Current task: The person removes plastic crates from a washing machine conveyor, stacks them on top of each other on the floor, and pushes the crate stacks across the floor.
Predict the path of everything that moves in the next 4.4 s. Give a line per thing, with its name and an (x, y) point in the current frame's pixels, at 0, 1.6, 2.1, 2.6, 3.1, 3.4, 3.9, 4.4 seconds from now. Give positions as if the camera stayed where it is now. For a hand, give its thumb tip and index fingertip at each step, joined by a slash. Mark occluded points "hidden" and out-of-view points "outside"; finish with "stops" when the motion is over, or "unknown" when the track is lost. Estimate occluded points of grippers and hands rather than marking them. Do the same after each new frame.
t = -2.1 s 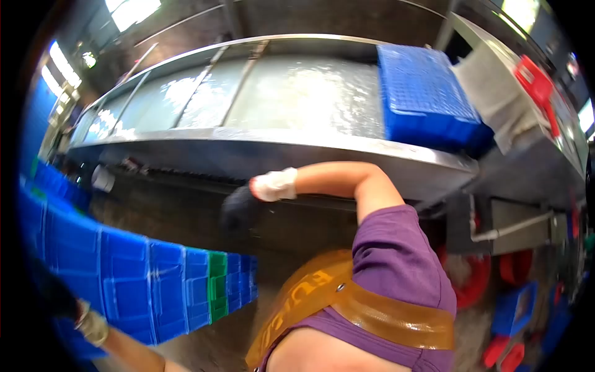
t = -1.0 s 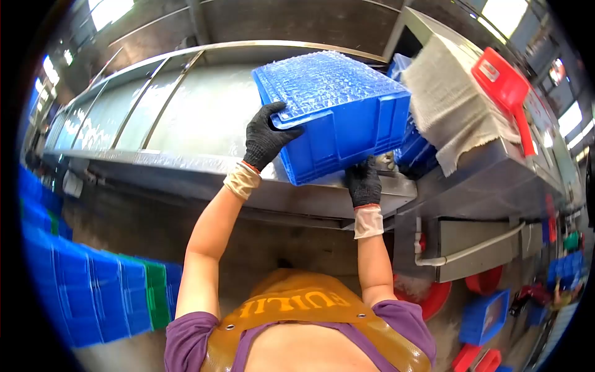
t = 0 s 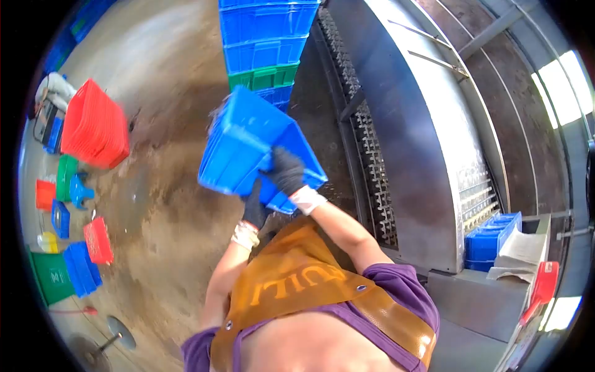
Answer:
tall stack of blue crates with one green crate: (265, 42) (265, 42) (265, 42) (265, 42) (265, 42) (265, 42) (265, 42) outside
blue plastic crate: (258, 151) (242, 172) (232, 173) (232, 173) hidden hidden hidden hidden
blue plastic crate: (491, 242) (494, 207) (487, 122) (293, 118) (231, 175) (230, 174) (232, 159) (238, 136)
left hand: (258, 182)/(266, 175) (248, 207)/(246, 211) (328, 148)/(323, 141) (283, 173)/(280, 167) (236, 217)/(237, 216) (233, 215)/(234, 216) (226, 185)/(216, 193) outside
right hand: (262, 173)/(274, 153) (473, 209)/(467, 207) (480, 138)/(489, 141) (299, 195)/(297, 179) (326, 249)/(328, 239) (325, 251)/(326, 245) (320, 210)/(321, 206) (256, 82)/(259, 76)

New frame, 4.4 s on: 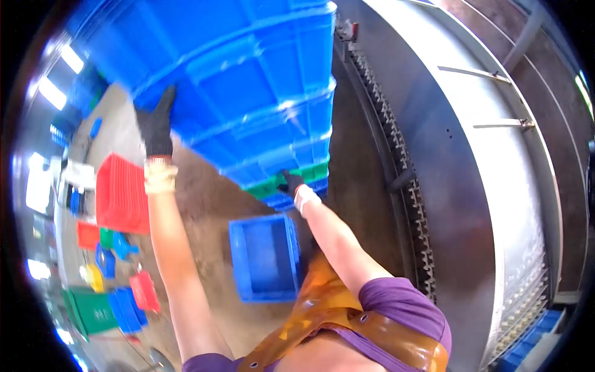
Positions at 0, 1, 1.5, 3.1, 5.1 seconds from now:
tall stack of blue crates with one green crate: (246, 98) (226, 44) (218, 46) (229, 49) hidden
left hand: (174, 87)/(149, 80) (152, 123)/(140, 122) (149, 114)/(144, 106) (164, 119)/(160, 114) outside
right hand: (279, 183)/(282, 174) (264, 149)/(266, 143) (260, 138)/(264, 137) (258, 153)/(262, 144) outside

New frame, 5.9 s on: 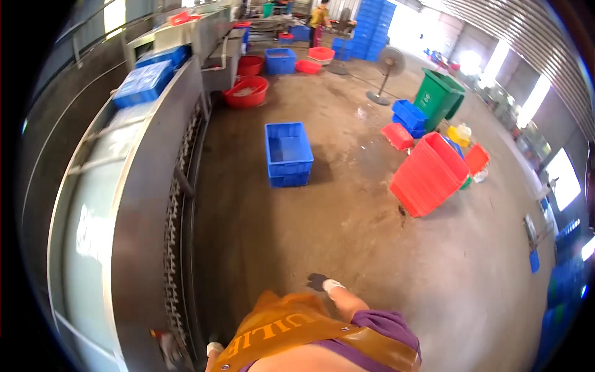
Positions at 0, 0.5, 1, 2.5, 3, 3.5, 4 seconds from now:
blue plastic crate: (144, 85) (144, 85) (139, 95) (169, 56) (195, 61) (266, 118) (295, 142)
blue plastic crate: (163, 60) (163, 60) (163, 60) (163, 60) (163, 60) (140, 95) (129, 94)
left hand: (222, 334)/(221, 331) (200, 147)/(200, 146) (156, 95)/(146, 92) (186, 44)/(179, 44) (207, 61)/(207, 68) (273, 108)/(271, 111) (294, 118)/(297, 122)
right hand: (306, 284)/(308, 280) (300, 211)/(301, 210) (235, 117)/(235, 117) (187, 60)/(182, 61) (196, 64)/(188, 65) (160, 80)/(150, 79) (154, 81)/(144, 81)

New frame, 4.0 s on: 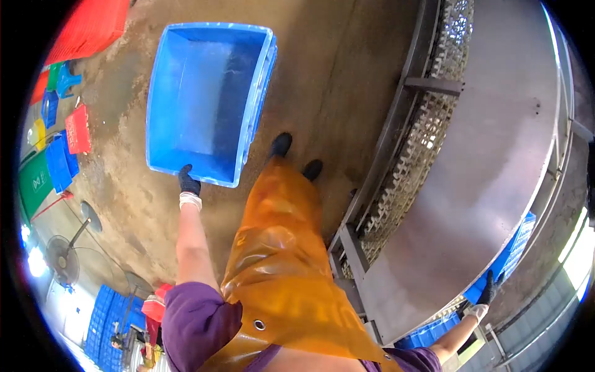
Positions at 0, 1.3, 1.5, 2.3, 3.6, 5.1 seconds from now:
blue plastic crate: (209, 102) (282, 10) outside stops
blue plastic crate: (504, 259) (521, 234) (527, 235) (543, 274) hidden outside
left hand: (190, 166)/(189, 159) (269, 51)/(266, 58) (378, 48)/(356, 43) (535, 276)/(547, 265) unknown
right hand: (492, 271)/(504, 271) (503, 257)/(516, 256) (507, 256)/(519, 257) (496, 291)/(499, 286) unknown

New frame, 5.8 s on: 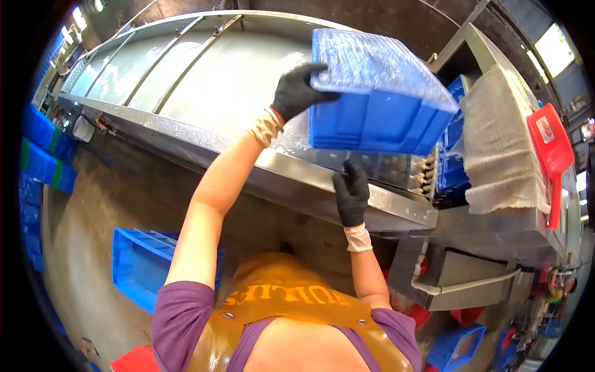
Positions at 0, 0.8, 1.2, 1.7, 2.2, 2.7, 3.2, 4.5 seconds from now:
blue plastic crate: (379, 93) (196, 98) (119, 218) (135, 294) (130, 292) stops
blue plastic crate: (453, 139) (453, 139) (453, 139) (453, 139) (453, 139) (456, 134) (445, 114) (95, 241)
left hand: (332, 96)/(324, 68) (160, 231)/(116, 213) (132, 283)/(132, 278) (158, 319)/(164, 312) (169, 320)/(169, 314) (180, 249)/(185, 247) (183, 248)/(188, 247) (162, 327)/(163, 324)
right hand: (330, 180)/(345, 162) (200, 213)/(185, 193) (162, 276)/(145, 271) (165, 303)/(161, 305) (164, 302)/(153, 303) (443, 182)/(451, 179) (449, 163)/(435, 150) (107, 258)/(86, 252)

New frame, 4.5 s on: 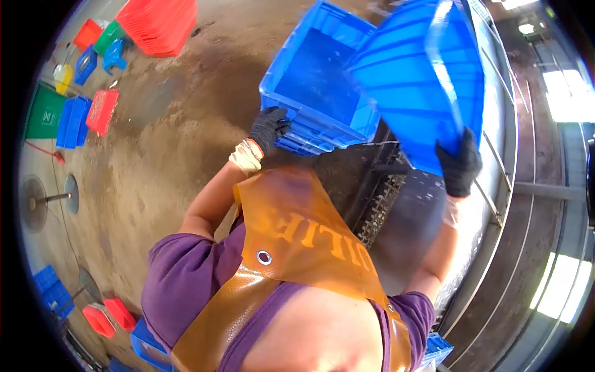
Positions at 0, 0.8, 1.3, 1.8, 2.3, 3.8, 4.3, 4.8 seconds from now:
blue plastic crate: (423, 84) (343, 66) (377, 51) (374, 56) stops
blue plastic crate: (435, 352) (435, 352) (435, 352) (435, 352) (465, 332) (521, 155) (413, 24) (435, 24)
left hand: (281, 109)/(282, 110) (290, 114)/(294, 112) (314, 99)/(317, 97) (455, 255)/(478, 253) (460, 289)/(472, 293) (462, 240)/(475, 185) (342, 156)/(345, 156) (360, 213)/(370, 215)
right hand: (438, 142)/(463, 129) (344, 114)/(346, 97) (369, 139)/(394, 111) (400, 336)/(403, 338) (416, 323)/(417, 315) (521, 226)/(561, 236) (409, 59)/(432, 19) (402, 198)/(430, 180)

